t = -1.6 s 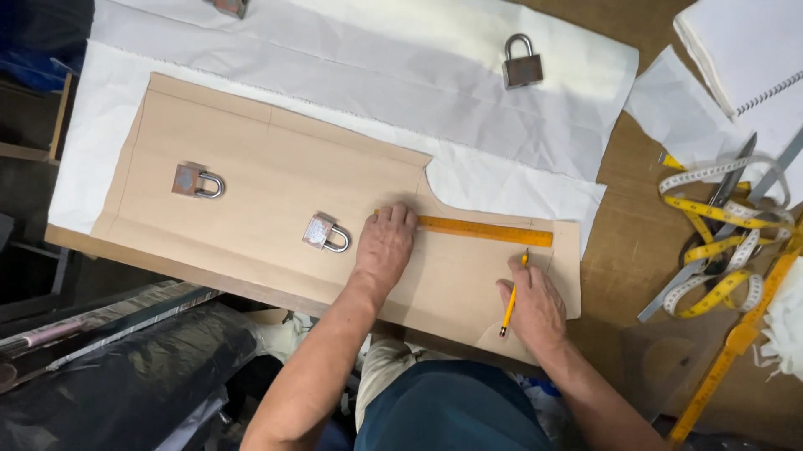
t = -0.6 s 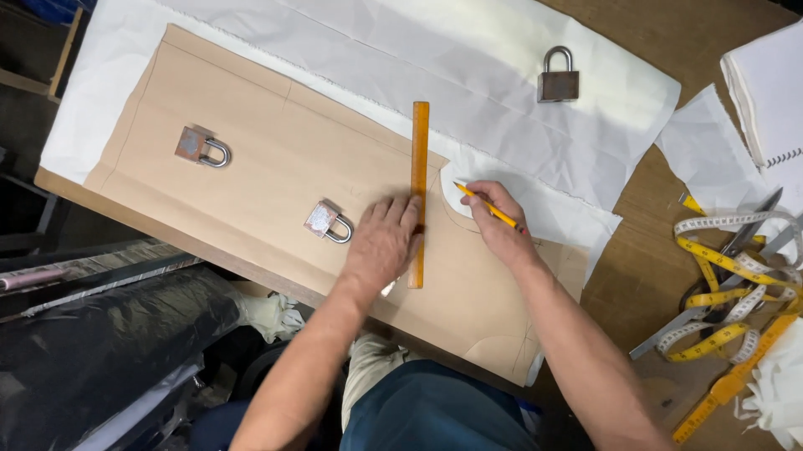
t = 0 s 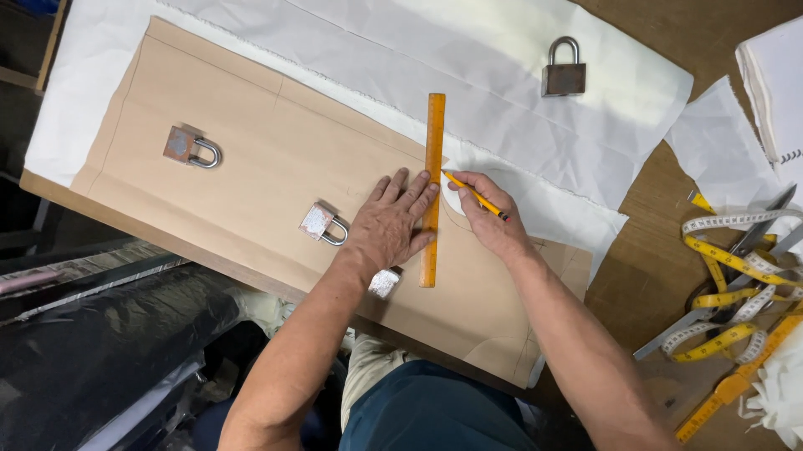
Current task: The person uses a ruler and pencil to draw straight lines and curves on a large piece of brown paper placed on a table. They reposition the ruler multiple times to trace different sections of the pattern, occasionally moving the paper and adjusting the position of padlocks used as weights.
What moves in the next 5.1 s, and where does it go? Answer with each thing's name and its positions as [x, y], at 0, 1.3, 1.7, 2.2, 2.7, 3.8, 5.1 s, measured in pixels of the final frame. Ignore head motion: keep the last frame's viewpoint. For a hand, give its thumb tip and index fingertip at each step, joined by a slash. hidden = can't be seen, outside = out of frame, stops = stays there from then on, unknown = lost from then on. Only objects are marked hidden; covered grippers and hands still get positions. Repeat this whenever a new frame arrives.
yellow pencil: [474, 194] [562, 260] [585, 275] [511, 218] [489, 200] [490, 202] [499, 204]
left hand: [435, 236]/[433, 187] [432, 246]/[433, 188] [431, 242]/[432, 187] [431, 242]/[431, 185] [434, 242]/[432, 185] [439, 243]/[433, 188] [457, 249]/[433, 201]
right hand: [461, 193]/[452, 178] [551, 260]/[555, 237] [569, 278]/[546, 261] [509, 205]/[487, 194] [480, 189]/[464, 184] [478, 192]/[462, 189] [486, 200]/[468, 201]

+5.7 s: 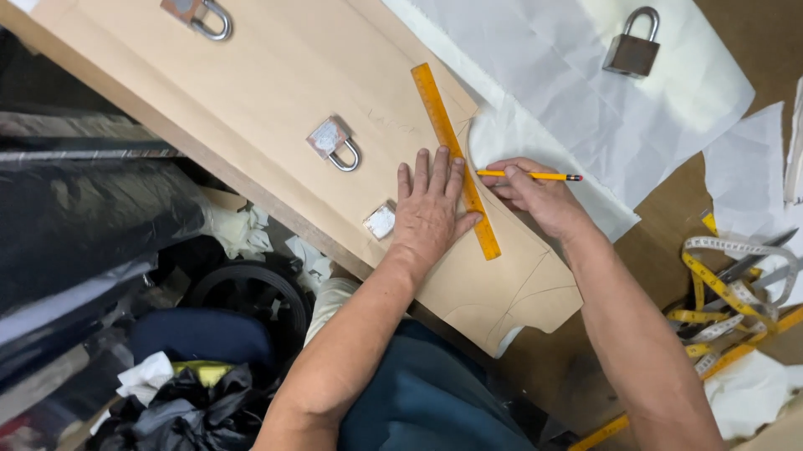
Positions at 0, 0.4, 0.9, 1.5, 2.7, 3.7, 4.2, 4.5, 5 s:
orange ruler: [458, 162] [458, 166] [456, 170] [458, 178] [463, 183] [475, 115] [476, 110] [485, 92] [484, 100]
yellow pencil: [528, 175] [534, 173] [535, 172] [541, 171] [601, 183] [487, 242] [452, 191] [472, 165] [473, 149]
left hand: [481, 217]/[459, 163] [488, 215]/[456, 165] [491, 216]/[455, 168] [502, 215]/[453, 176] [496, 213]/[453, 176] [431, 124]/[428, 108] [413, 128]/[456, 117] [422, 131]/[469, 103] [421, 130]/[468, 107]
right hand: [511, 169]/[490, 167] [515, 170]/[493, 173] [514, 170]/[491, 176] [519, 174]/[497, 182] [580, 181]/[553, 174] [479, 237]/[499, 220] [444, 176]/[464, 160] [474, 153]/[487, 135] [474, 139]/[493, 120]

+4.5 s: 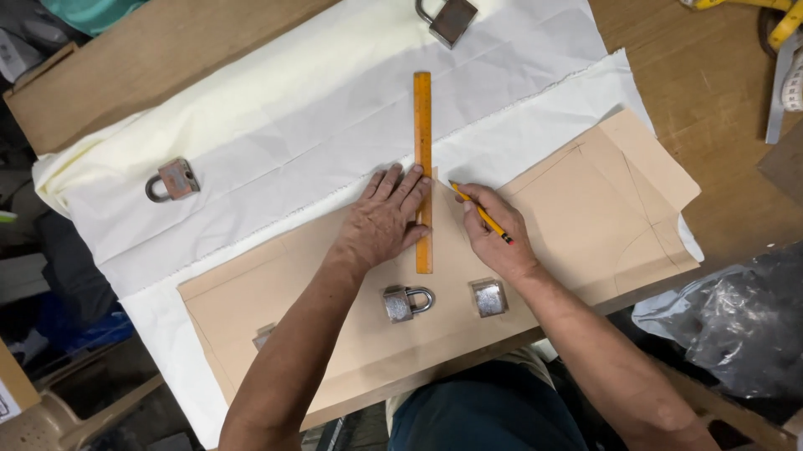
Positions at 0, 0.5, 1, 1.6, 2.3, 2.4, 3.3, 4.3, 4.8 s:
orange ruler: [424, 172] [430, 172] [429, 171] [416, 182] [354, 225] [354, 225] [348, 216] [355, 209] [325, 227]
yellow pencil: [479, 210] [466, 205] [457, 208] [469, 261] [297, 308] [251, 326] [233, 318] [289, 227] [377, 177]
left hand: [430, 234]/[427, 182] [429, 232]/[430, 182] [431, 231]/[430, 183] [406, 248]/[407, 213] [304, 345]/[298, 328] [261, 353]/[254, 341] [240, 336]/[238, 313] [279, 232]/[293, 216] [381, 180]/[391, 170]
right hand: [470, 204]/[460, 186] [458, 201]/[450, 176] [448, 205]/[443, 182] [460, 258]/[454, 235] [339, 297]/[344, 262] [349, 269]/[361, 234] [334, 219]/[402, 191] [335, 221]/[400, 193] [358, 231]/[405, 191]

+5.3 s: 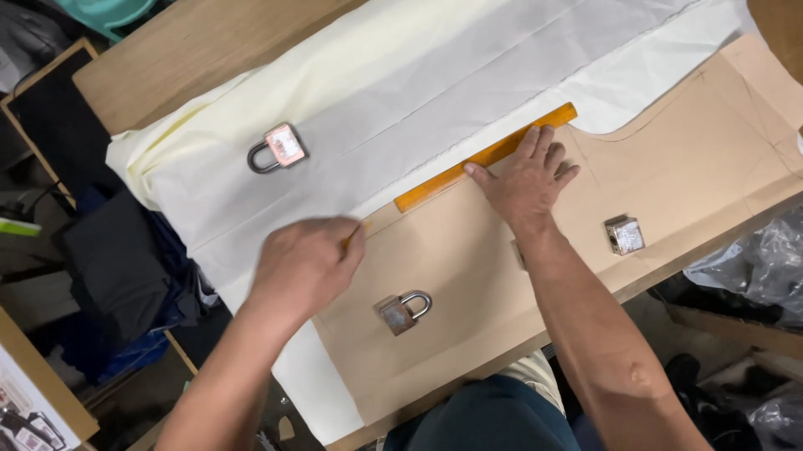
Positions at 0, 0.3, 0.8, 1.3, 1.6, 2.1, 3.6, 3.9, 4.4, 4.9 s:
orange ruler: [487, 157] [470, 175] [391, 217] [361, 229] [362, 229] [361, 229] [361, 232] [377, 238] [487, 187] [497, 172]
yellow pencil: [353, 236] [296, 313] [307, 361] [282, 349] [279, 346] [268, 342] [164, 379] [228, 377] [332, 267] [385, 197]
left hand: [362, 233]/[355, 248] [293, 321]/[304, 305] [309, 372]/[312, 350] [280, 363]/[288, 341] [279, 361]/[286, 338] [269, 352]/[277, 333] [171, 384]/[182, 373] [231, 385]/[236, 362] [319, 272]/[332, 263] [368, 197]/[378, 195]
right hand: [471, 169]/[536, 132] [453, 181]/[524, 146] [374, 224]/[439, 186] [346, 236]/[411, 200] [349, 238]/[411, 202] [349, 240]/[407, 203] [345, 241]/[408, 206] [365, 248]/[425, 209] [474, 191]/[544, 157] [481, 183]/[550, 141]

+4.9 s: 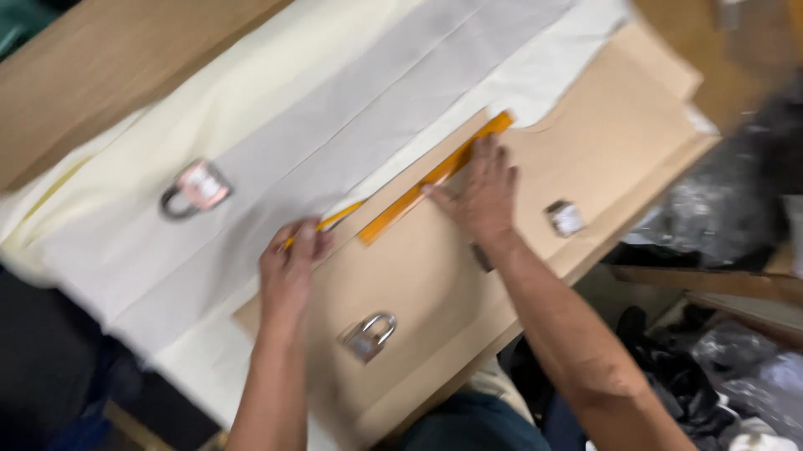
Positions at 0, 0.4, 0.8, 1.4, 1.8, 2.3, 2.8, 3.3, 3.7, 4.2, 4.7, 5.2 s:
orange ruler: [437, 177] [441, 172] [441, 171] [439, 172] [446, 168] [449, 165] [442, 172] [444, 174] [362, 252] [335, 266] stops
yellow pencil: [324, 223] [322, 208] [328, 199] [402, 139] [427, 109] [443, 110] [422, 134] [284, 268] [206, 382] [197, 400] [183, 397] [179, 339]
left hand: [305, 227]/[316, 221] [310, 207]/[322, 202] [317, 197]/[328, 195] [389, 132]/[400, 134] [415, 100]/[424, 107] [439, 96]/[446, 108] [421, 126]/[425, 137] [282, 261]/[293, 274] [199, 387]/[218, 376] [189, 405]/[210, 395] [178, 400]/[191, 387] [169, 339]/[185, 330]
right hand: [422, 190]/[482, 139] [420, 186]/[483, 140] [421, 186]/[483, 139] [421, 187]/[481, 139] [422, 186]/[481, 141] [423, 187]/[481, 141] [424, 185]/[481, 138] [427, 190]/[482, 143] [341, 265]/[403, 209] [317, 275]/[382, 228] stops

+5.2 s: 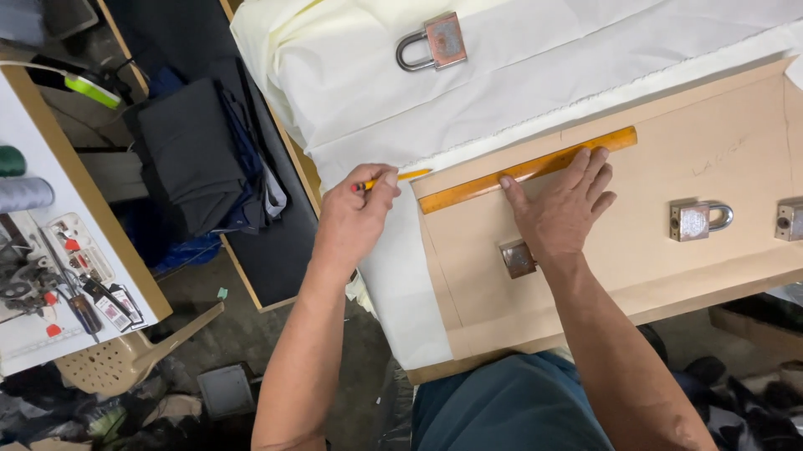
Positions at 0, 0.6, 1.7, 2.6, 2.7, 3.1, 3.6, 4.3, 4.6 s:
orange ruler: [528, 169] [528, 166] [521, 175] [512, 176] [514, 175] [510, 177] [458, 219] [437, 235] [436, 237]
yellow pencil: [393, 179] [529, 122] [463, 169] [462, 166] [462, 168] [369, 213] [334, 300] [396, 233] [401, 229]
left hand: [389, 174]/[396, 174] [530, 112]/[533, 122] [469, 171]/[466, 176] [468, 169]/[463, 173] [466, 169]/[463, 174] [374, 218]/[369, 229] [337, 309]/[342, 290] [404, 247]/[398, 226] [412, 243]/[405, 223]
right hand: [504, 179]/[587, 152] [501, 174]/[585, 150] [496, 183]/[575, 156] [487, 183]/[568, 157] [486, 184]/[568, 158] [485, 185]/[567, 158] [443, 242]/[491, 173] [446, 260]/[424, 190] [447, 261]/[421, 192]

